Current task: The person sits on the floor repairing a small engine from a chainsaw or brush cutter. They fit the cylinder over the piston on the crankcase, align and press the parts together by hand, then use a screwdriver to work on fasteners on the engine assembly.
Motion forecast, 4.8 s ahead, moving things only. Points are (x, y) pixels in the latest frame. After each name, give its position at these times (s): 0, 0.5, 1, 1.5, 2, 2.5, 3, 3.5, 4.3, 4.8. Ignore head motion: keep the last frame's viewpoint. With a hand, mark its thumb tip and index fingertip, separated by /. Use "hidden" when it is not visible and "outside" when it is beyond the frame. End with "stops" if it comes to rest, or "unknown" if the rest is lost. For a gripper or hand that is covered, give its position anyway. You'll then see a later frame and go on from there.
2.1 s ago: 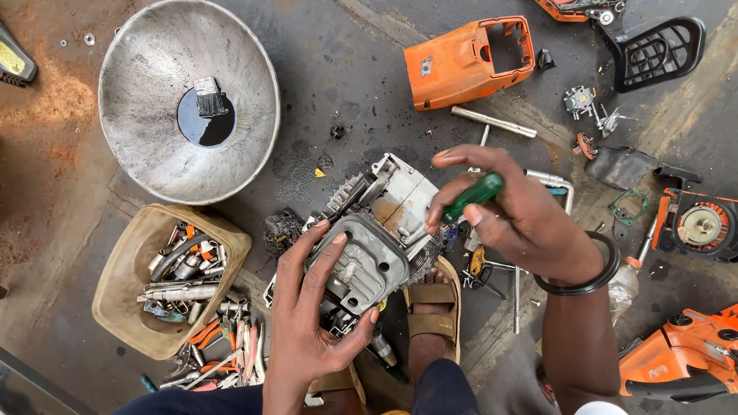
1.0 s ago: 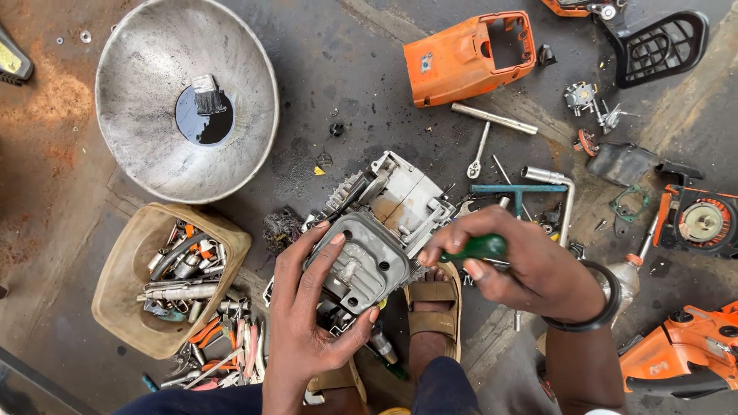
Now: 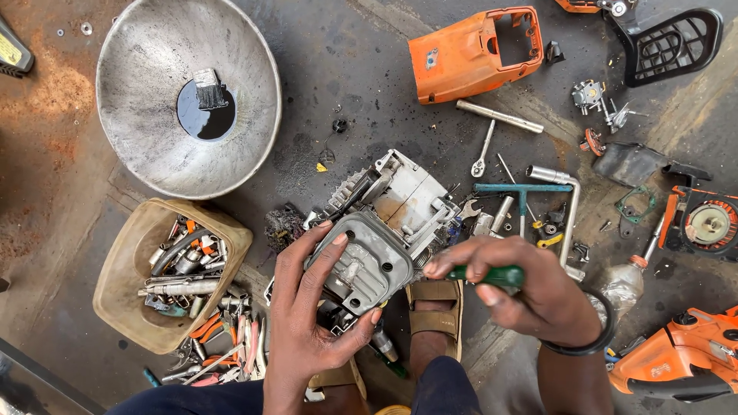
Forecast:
green-handled screwdriver: (479, 274) (517, 242) (526, 238) (492, 210) (484, 212) (494, 211) (477, 210) (457, 203) (456, 194) (461, 203)
silver chainsaw crankcase: (379, 224) (381, 223) (386, 223) (383, 225) (379, 226) (380, 225) (380, 225) (380, 225) (359, 226) (361, 226)
left hand: (376, 312)/(341, 239) (377, 312)/(341, 240) (380, 312)/(334, 237) (379, 312)/(332, 238) (378, 313)/(329, 240) (378, 313)/(328, 239) (375, 314)/(315, 254) (337, 326)/(326, 318) (387, 318)/(360, 297) (382, 301)/(350, 291)
right hand: (480, 286)/(478, 273) (528, 251)/(537, 235) (549, 236)/(552, 222) (504, 209)/(503, 198) (497, 212)/(494, 202) (510, 210)/(508, 197) (490, 207)/(485, 194) (467, 197)/(457, 187) (459, 185)/(458, 174) (461, 198)/(463, 185)

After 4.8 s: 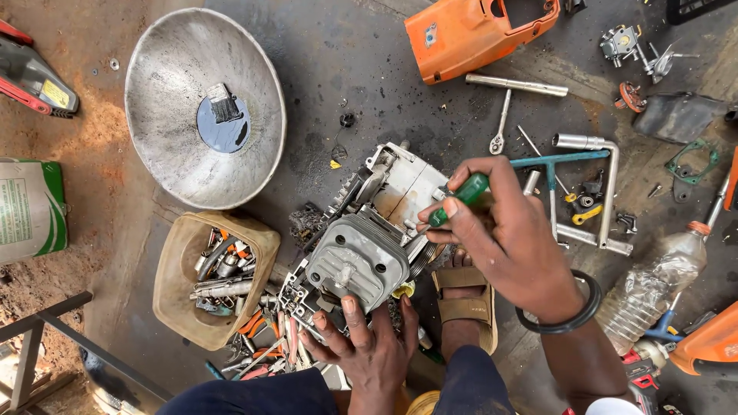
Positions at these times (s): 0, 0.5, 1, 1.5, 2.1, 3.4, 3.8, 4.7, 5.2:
green-handled screwdriver: (452, 205) (492, 190) (592, 241) (570, 223) stops
grey finned engine cylinder: (356, 262) (356, 262) (356, 262) (357, 259) (352, 269) (353, 270) (352, 272) (355, 274) (343, 273)
silver chainsaw crankcase: (371, 231) (365, 235) (366, 231) (370, 227) (371, 234) (370, 237) (370, 236) (367, 247) (358, 247)
left hand: (403, 303)/(370, 295) (398, 296)/(369, 294) (386, 323)/(362, 313) (382, 294)/(326, 228) (385, 295)/(321, 245) (381, 318)/(324, 229) (380, 318)/(324, 228) (343, 331)/(310, 305) (341, 318)/(331, 306)
right hand: (453, 199)/(456, 184) (523, 170)/(531, 152) (616, 231)/(639, 221) (421, 288)/(412, 256) (427, 312)/(409, 251) (429, 308)/(416, 258) (432, 308)/(416, 259) (393, 317)/(301, 268) (389, 303)/(295, 271)

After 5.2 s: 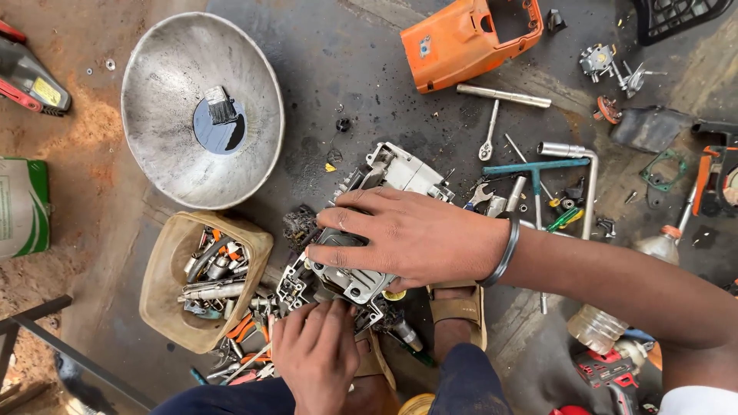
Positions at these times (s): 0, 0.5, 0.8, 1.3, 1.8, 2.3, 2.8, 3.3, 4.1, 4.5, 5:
grey finned engine cylinder: (354, 259) (361, 262) (359, 262) (361, 261) (363, 258) (366, 259) (368, 261) (371, 260) (367, 268) (362, 269) (359, 270)
silver chainsaw crankcase: (366, 240) (370, 245) (369, 246) (366, 248) (365, 250) (367, 256) (365, 257) (369, 254) (373, 251) (368, 251) (365, 253)
left hand: (346, 310)/(337, 297) (350, 308)/(308, 269) (362, 305)/(315, 266) (369, 309)/(318, 273) (388, 311)/(322, 276) (399, 307)/(322, 285) (402, 305)/(317, 296) (410, 306)/(332, 308) (375, 313)/(353, 300) (372, 316)/(358, 304) (370, 314)/(362, 307)
right hand: (397, 292)/(309, 255) (399, 298)/(311, 250) (400, 300)/(310, 253) (405, 300)/(312, 257) (404, 304)/(316, 258) (413, 301)/(323, 262) (411, 300)/(325, 261) (410, 303)/(328, 262) (412, 302)/(318, 283) (410, 304)/(315, 284) (403, 307)/(311, 282)

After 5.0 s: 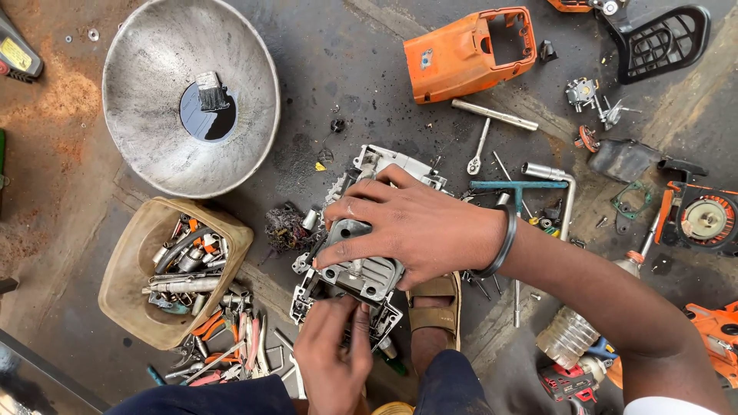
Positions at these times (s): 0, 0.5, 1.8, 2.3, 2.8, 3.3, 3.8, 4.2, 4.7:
silver chainsaw crankcase: (364, 244) (364, 243) (367, 238) (366, 236) (368, 234) (367, 234) (370, 230) (373, 230) (376, 229)
left hand: (361, 308)/(354, 301) (347, 307)/(326, 298) (370, 307)/(301, 246) (378, 315)/(305, 249) (374, 297)/(301, 249) (371, 300)/(293, 242) (373, 308)/(303, 247) (371, 307)/(314, 259) (370, 307)/(319, 267)
right hand: (401, 301)/(315, 267) (390, 285)/(311, 265) (384, 303)/(316, 249) (389, 299)/(318, 240) (389, 298)/(321, 240) (385, 302)/(322, 241) (391, 291)/(312, 246) (378, 251)/(312, 254) (381, 262)/(314, 252)

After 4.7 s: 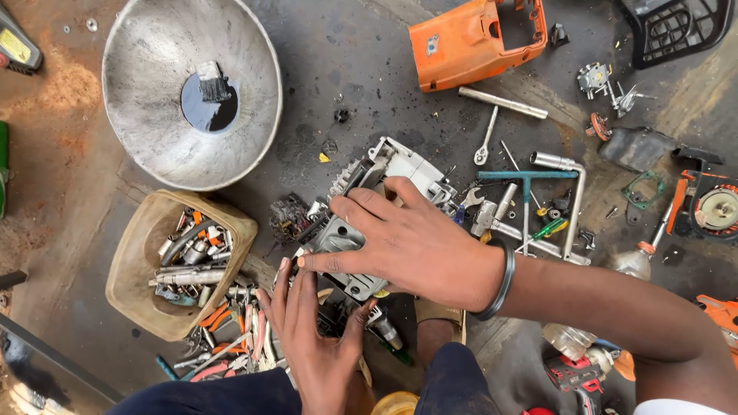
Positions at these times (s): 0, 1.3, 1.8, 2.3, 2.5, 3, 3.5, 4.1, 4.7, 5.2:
grey finned engine cylinder: (351, 257) (377, 234) (379, 250) (379, 250) (386, 260) (390, 271) (383, 275) (375, 276) (363, 278) (364, 280)
silver chainsaw crankcase: (367, 228) (379, 213) (382, 233) (382, 233) (399, 248) (399, 255) (406, 253) (400, 254) (390, 256) (383, 260)
left hand: (362, 309)/(308, 271) (425, 244)/(372, 203) (425, 294)/(354, 199) (368, 301)/(306, 267) (396, 325)/(337, 284) (401, 323)/(383, 296) (369, 296)/(341, 224) (352, 269)/(339, 217) (346, 268)/(336, 216) (338, 252)/(330, 227)
right hand: (370, 265)/(298, 259) (436, 174)/(413, 160) (467, 196)/(464, 163) (415, 246)/(423, 182) (351, 256)/(369, 198) (355, 249)/(363, 201) (358, 252)/(367, 237) (356, 248)/(365, 234) (350, 249)/(362, 238) (356, 247)/(368, 237)

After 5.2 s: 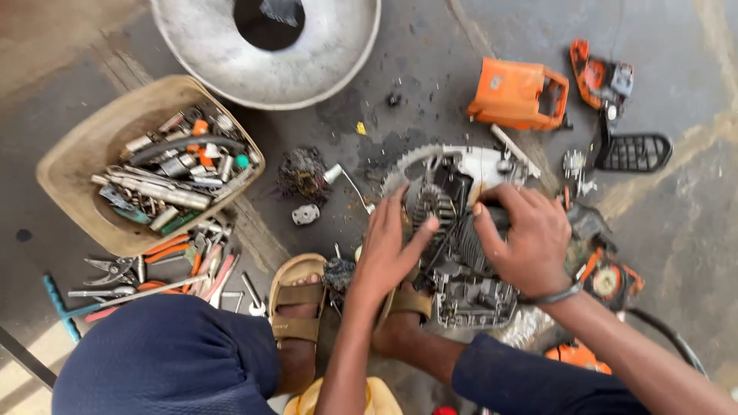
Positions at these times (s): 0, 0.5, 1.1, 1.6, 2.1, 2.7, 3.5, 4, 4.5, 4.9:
grey finned engine cylinder: (482, 239) (495, 240) (519, 251) stops
silver chainsaw crankcase: (467, 233) (473, 233) (490, 244) stops
metal hammer: (496, 267) (496, 267) (496, 267) (496, 267) (496, 267) (496, 267) (496, 267) (483, 261) (457, 271) (450, 279)
left hand: (427, 211)/(396, 189) (439, 231)/(422, 197) (455, 276)/(463, 259) (186, 312)/(136, 283) unknown
right hand: (480, 209)/(487, 205) (500, 198)/(501, 192) (685, 270)/(660, 256) outside outside (524, 397)/(537, 375) (459, 296)/(460, 289) (463, 266)/(486, 249) (463, 279)/(475, 274) (529, 291)/(537, 290)

